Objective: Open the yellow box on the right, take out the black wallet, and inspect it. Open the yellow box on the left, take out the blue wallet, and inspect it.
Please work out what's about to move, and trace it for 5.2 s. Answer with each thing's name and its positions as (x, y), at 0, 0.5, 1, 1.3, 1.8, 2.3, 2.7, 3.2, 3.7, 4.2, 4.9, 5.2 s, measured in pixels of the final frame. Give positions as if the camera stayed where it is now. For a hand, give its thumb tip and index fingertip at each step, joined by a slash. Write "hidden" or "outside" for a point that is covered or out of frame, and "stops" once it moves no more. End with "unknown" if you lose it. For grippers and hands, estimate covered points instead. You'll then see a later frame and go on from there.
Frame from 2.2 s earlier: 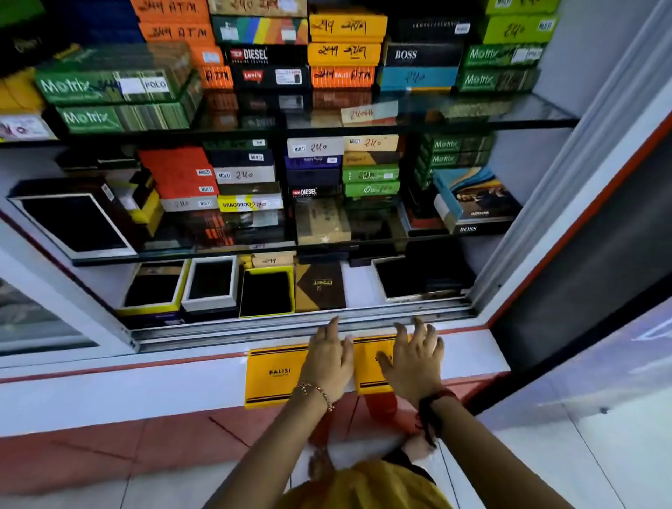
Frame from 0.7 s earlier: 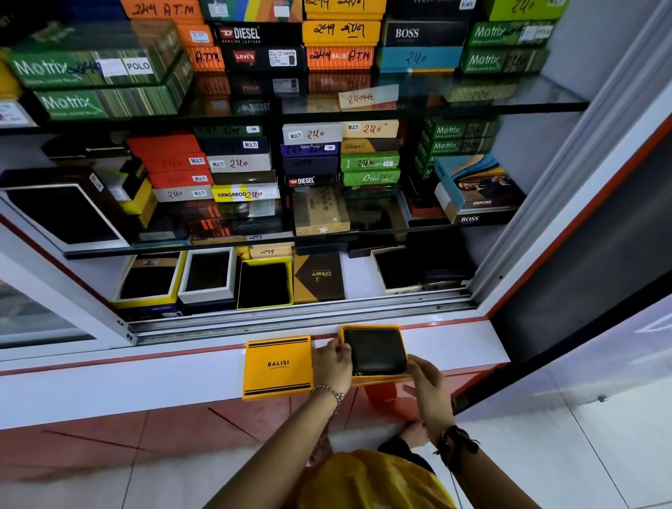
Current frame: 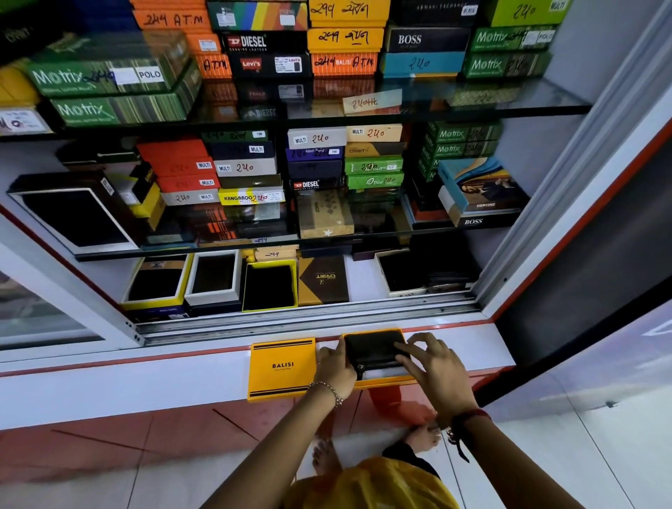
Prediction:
black zip wallet: (374, 351) (377, 343) (372, 328) (376, 324) (368, 332) (332, 375) (344, 354) (376, 372) (358, 381) (315, 412) stops
yellow wallet box: (282, 368) (282, 368) (282, 368) (282, 368) (282, 368) (282, 368) (282, 368) (282, 368) (282, 368) (278, 375) (252, 379) (272, 384)
blue zip wallet: hidden hidden hidden hidden hidden hidden hidden hidden hidden hidden (270, 365) (287, 368)
left hand: (351, 365)/(343, 332) (350, 335)/(359, 337) (353, 329)/(349, 327) (353, 323)/(347, 319) (330, 318)/(355, 334) (306, 322)/(358, 338) (305, 324)/(334, 318) (371, 371)/(355, 331) (332, 365)/(319, 329) (247, 365)/(255, 362) (234, 362)/(254, 361) (245, 376)/(253, 365)
right hand: (402, 359)/(402, 347) (404, 339)/(401, 337) (407, 315)/(425, 318) (361, 338)/(362, 346) (403, 332)/(399, 338) (375, 341)/(372, 352) (421, 319)/(409, 321) (387, 367)/(383, 367) (363, 360)/(364, 343) (280, 375)/(308, 345) (318, 343)/(314, 343) (329, 367)/(322, 362)

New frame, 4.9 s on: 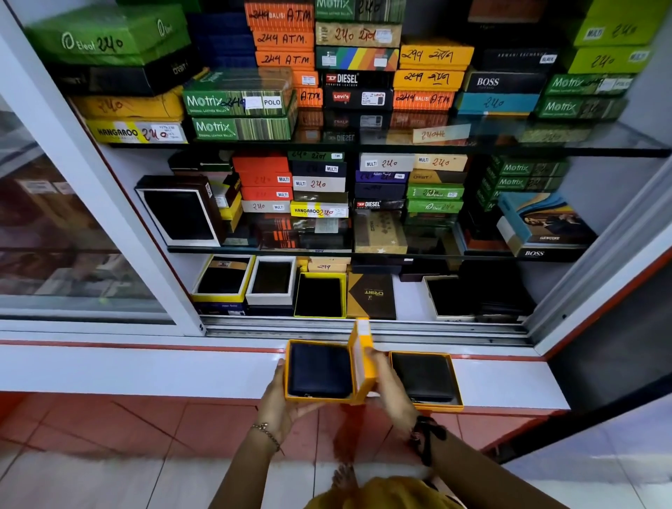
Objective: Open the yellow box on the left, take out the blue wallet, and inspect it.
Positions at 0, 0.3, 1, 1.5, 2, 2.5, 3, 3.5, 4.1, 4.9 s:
yellow wallet box: (320, 373) (336, 381) (339, 386) (339, 386) (339, 386) (339, 386) (339, 386) (339, 386) (339, 386) (334, 302)
blue zip wallet: (319, 369) (334, 375) (332, 369) (336, 356) (352, 343) (347, 349) (337, 355) (336, 342) (332, 367) (333, 300)
left hand: (287, 361)/(304, 363) (295, 377)/(303, 367) (303, 362)/(305, 356) (315, 358)/(312, 352) (326, 348)/(328, 342) (312, 345)/(338, 351) (306, 347)/(349, 354) (315, 355)/(306, 333) (315, 383)/(308, 355) (305, 315)/(294, 295)
right hand: (370, 353)/(363, 355) (375, 381)/(367, 375) (357, 370)/(352, 358) (361, 359)/(354, 341) (346, 358)/(345, 367) (381, 355)/(378, 364) (368, 352)/(366, 363) (370, 351)/(365, 358) (339, 384)/(340, 382) (362, 321)/(372, 286)

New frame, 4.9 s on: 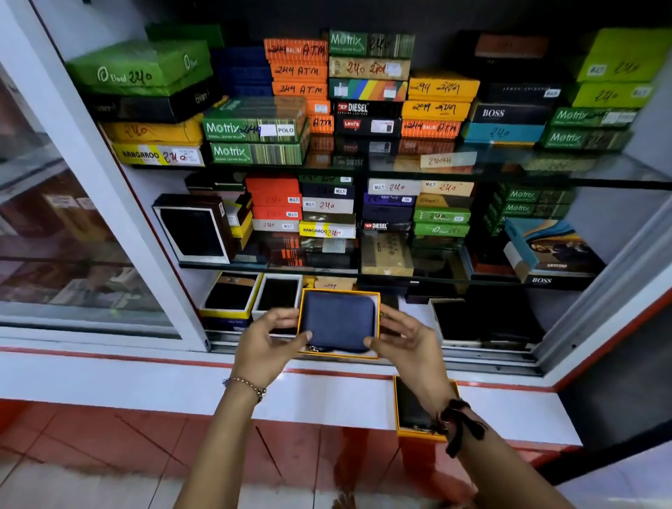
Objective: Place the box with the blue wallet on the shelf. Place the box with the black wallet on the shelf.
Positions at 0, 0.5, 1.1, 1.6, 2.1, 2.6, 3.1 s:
yellow wallet box: (420, 410) (420, 410) (420, 410) (420, 410) (435, 413) (455, 282) (429, 216)
black zip wallet: (417, 407) (417, 407) (417, 407) (417, 407) (431, 406) (446, 281) (421, 221)
yellow wallet box: (338, 324) (332, 230) (328, 221) stops
blue zip wallet: (338, 321) (332, 231) (328, 222) stops
left hand: (310, 335)/(299, 315) (308, 244)/(298, 226) (305, 235)/(285, 217) (369, 304)/(362, 294) (410, 404)/(397, 422) (414, 297)/(400, 280) (396, 238)/(383, 221)
right hand: (366, 344)/(377, 309) (356, 248)/(368, 219) (351, 243)/(372, 223) (396, 321)/(403, 310) (455, 414)/(463, 422) (469, 302)/(477, 294) (440, 239)/(450, 230)

